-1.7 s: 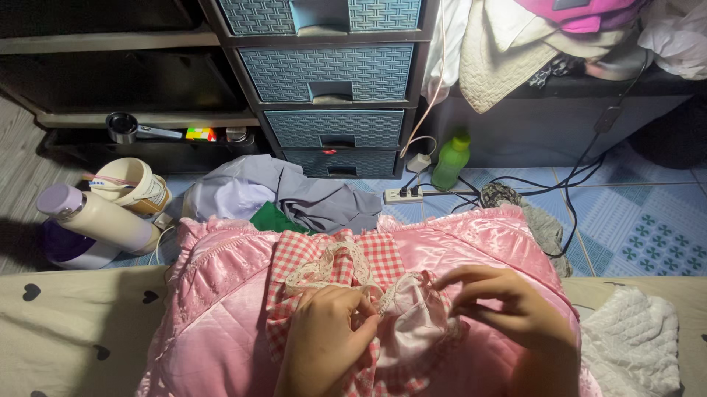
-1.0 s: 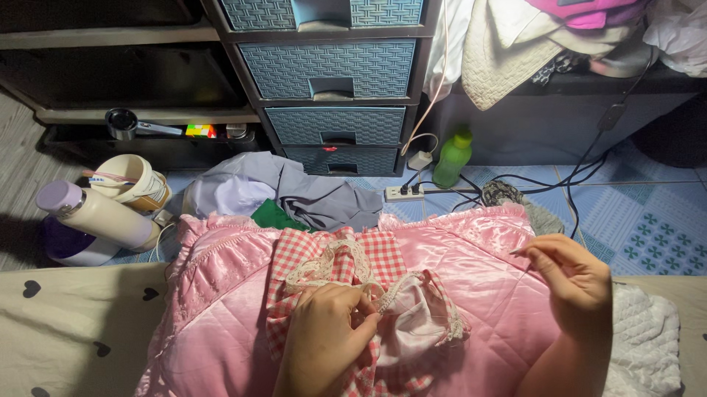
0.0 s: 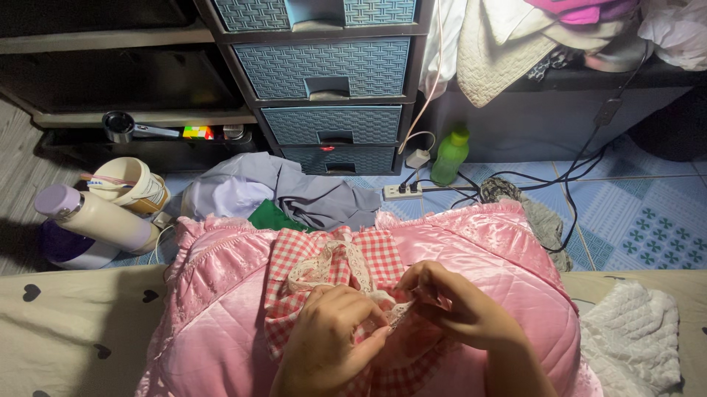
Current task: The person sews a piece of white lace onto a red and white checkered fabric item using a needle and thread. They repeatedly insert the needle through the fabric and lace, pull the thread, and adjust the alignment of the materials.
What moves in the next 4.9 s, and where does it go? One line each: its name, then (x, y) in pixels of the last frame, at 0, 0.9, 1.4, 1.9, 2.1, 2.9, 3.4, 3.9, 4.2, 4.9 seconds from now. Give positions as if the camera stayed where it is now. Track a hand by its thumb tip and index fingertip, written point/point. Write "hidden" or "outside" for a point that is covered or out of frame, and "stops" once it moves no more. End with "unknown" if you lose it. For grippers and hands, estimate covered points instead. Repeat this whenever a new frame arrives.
sewing needle with thread: hidden hidden (464, 304) (476, 311) (476, 311) (463, 306) (458, 305) (456, 304) (454, 305) (440, 297)
left hand: (386, 334)/(377, 326) (406, 337)/(391, 316) (394, 330)/(385, 323) (391, 333)/(382, 322) (392, 332)/(381, 321) (390, 331)/(386, 316) (390, 327)/(380, 311) (399, 334)/(392, 306) (401, 317)/(392, 308) (404, 311)/(397, 299)
right hand: (417, 311)/(427, 301) (435, 309)/(447, 302) (441, 304)/(458, 300) (442, 303)/(474, 303) (440, 302)/(472, 301) (434, 301)/(465, 301) (428, 302)/(463, 305) (426, 304)/(459, 302) (425, 305)/(457, 304) (427, 301)/(454, 294)

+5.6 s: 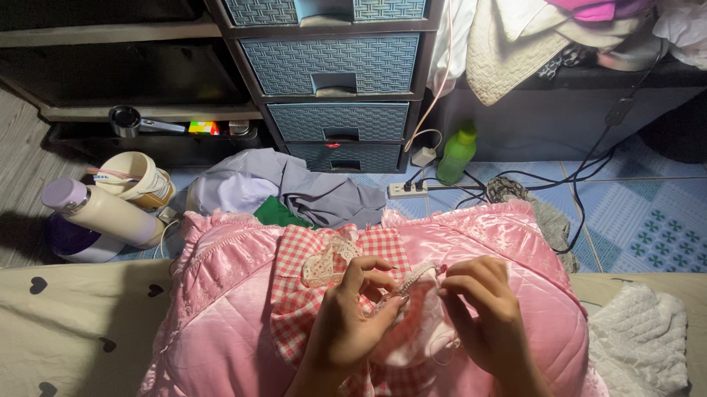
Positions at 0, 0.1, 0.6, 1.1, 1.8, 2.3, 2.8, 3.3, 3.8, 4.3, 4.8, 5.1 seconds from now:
sewing needle with thread: (437, 289) (419, 283) (416, 280) (420, 280) (408, 284) (406, 285) (402, 285) (403, 295) (406, 301) (405, 305) (405, 314) (411, 304)
left hand: (398, 301)/(387, 267) (397, 302)/(384, 266) (396, 299)/(385, 267) (395, 299)/(381, 266) (395, 304)/(383, 269) (393, 305)/(383, 274) (395, 311)/(389, 282) (391, 318)/(381, 289) (391, 329)/(382, 286) (392, 329)/(382, 285) (392, 330)/(384, 292) (391, 336)/(385, 291)
right hand: (443, 292)/(446, 288) (436, 296)/(429, 282) (439, 298)/(429, 281) (438, 289)/(434, 281) (421, 303)/(416, 286) (420, 306)/(415, 287) (420, 309)/(411, 288) (418, 303)/(413, 292) (421, 310)/(414, 297) (421, 314)/(415, 300) (414, 321)/(416, 307) (424, 314)/(422, 300)

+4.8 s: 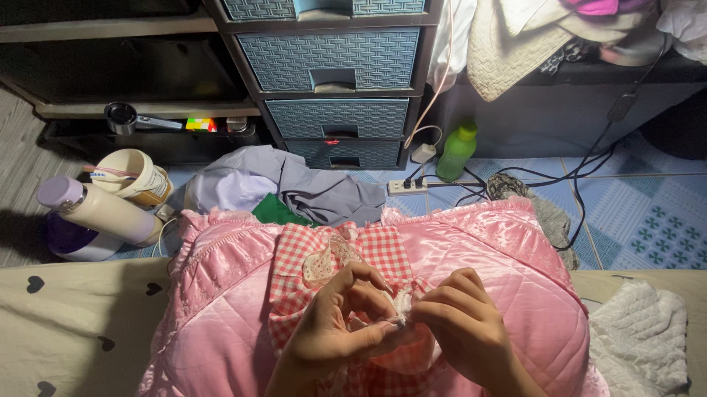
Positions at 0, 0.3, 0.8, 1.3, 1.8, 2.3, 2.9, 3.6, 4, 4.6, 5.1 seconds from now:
left hand: (392, 329)/(384, 292) (391, 335)/(385, 290) (386, 334)/(381, 289) (392, 330)/(386, 282) (390, 326)/(382, 284) (392, 325)/(382, 289) (389, 333)/(377, 307) (382, 339)/(385, 294) (389, 336)/(387, 296) (391, 337)/(380, 292) (391, 330)/(376, 290)
right hand: (414, 320)/(416, 307) (424, 313)/(422, 299) (423, 315)/(420, 303) (423, 315)/(421, 300) (429, 322)/(421, 298) (428, 332)/(418, 299) (423, 330)/(413, 306) (416, 320)/(416, 307) (411, 327)/(417, 315) (426, 315)/(420, 299) (417, 327)/(413, 301)

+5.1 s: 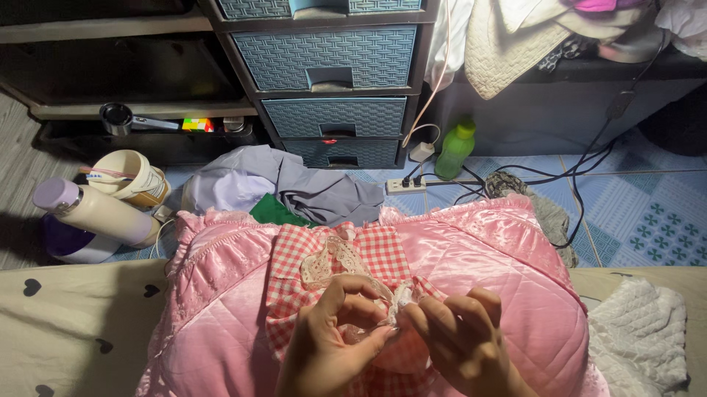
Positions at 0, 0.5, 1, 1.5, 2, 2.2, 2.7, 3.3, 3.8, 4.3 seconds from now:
left hand: (389, 333)/(375, 292) (386, 334)/(381, 310) (387, 332)/(380, 308) (382, 339)/(379, 298) (387, 334)/(380, 295) (388, 340)/(380, 297) (388, 337)/(380, 296) (388, 327)/(378, 296) (387, 337)/(382, 296) (388, 329)/(378, 292)
right hand: (416, 330)/(411, 303) (411, 333)/(407, 309) (419, 322)/(414, 305) (411, 322)/(415, 310) (414, 323)/(416, 309) (420, 319)/(417, 306) (428, 323)/(419, 298) (421, 318)/(409, 301) (418, 313)/(418, 301) (411, 322)/(415, 314)

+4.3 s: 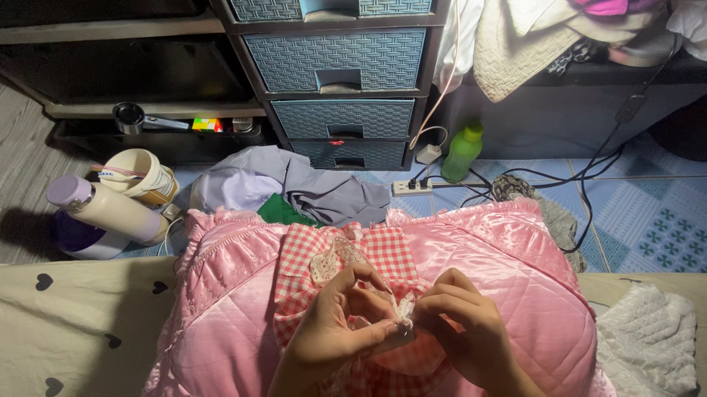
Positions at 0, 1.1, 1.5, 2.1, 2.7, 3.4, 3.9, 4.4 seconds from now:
sewing needle with thread: (411, 312) (408, 302) (407, 294) (407, 304) (411, 303) (412, 316) (418, 311) (413, 294)
left hand: (393, 328)/(383, 291) (396, 319)/(386, 294) (390, 319)/(381, 288) (391, 325)/(383, 291) (387, 327)/(377, 291) (389, 327)/(391, 304) (389, 328)/(406, 308) (397, 308)/(405, 299)
right hand: (415, 321)/(420, 314) (427, 320)/(417, 300) (421, 302)/(419, 291) (414, 310)/(416, 300) (423, 304)/(423, 295) (420, 319)/(432, 300) (427, 313)/(446, 291) (426, 297)/(430, 273)

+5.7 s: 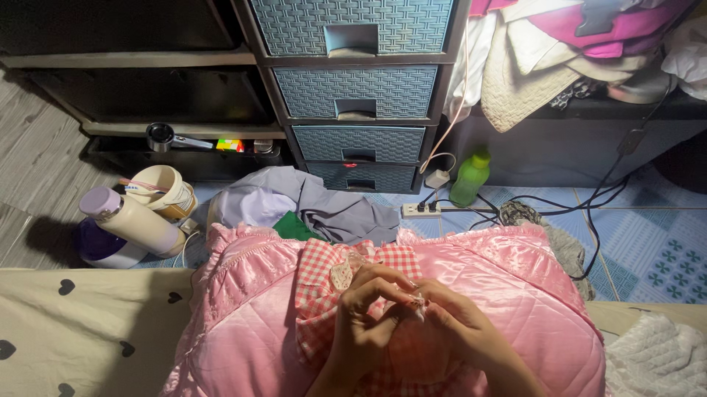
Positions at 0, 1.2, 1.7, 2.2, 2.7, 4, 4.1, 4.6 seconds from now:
sewing needle with thread: (415, 301) (381, 280) (236, 269) hidden hidden (239, 267) (219, 264) hidden
left hand: (410, 310)/(410, 305) (375, 281)/(337, 305) (244, 266)/(225, 277) (407, 310)/(405, 288) (400, 303)/(394, 291) (217, 264)/(229, 268) (202, 262)/(220, 272) (395, 298)/(385, 259)
right hand: (425, 309)/(407, 306) (468, 288)/(460, 293) (472, 285)/(465, 290) (460, 292)/(453, 297) (460, 294)/(454, 301) (476, 280)/(475, 267) (477, 281)/(477, 267) (465, 311)/(462, 280)

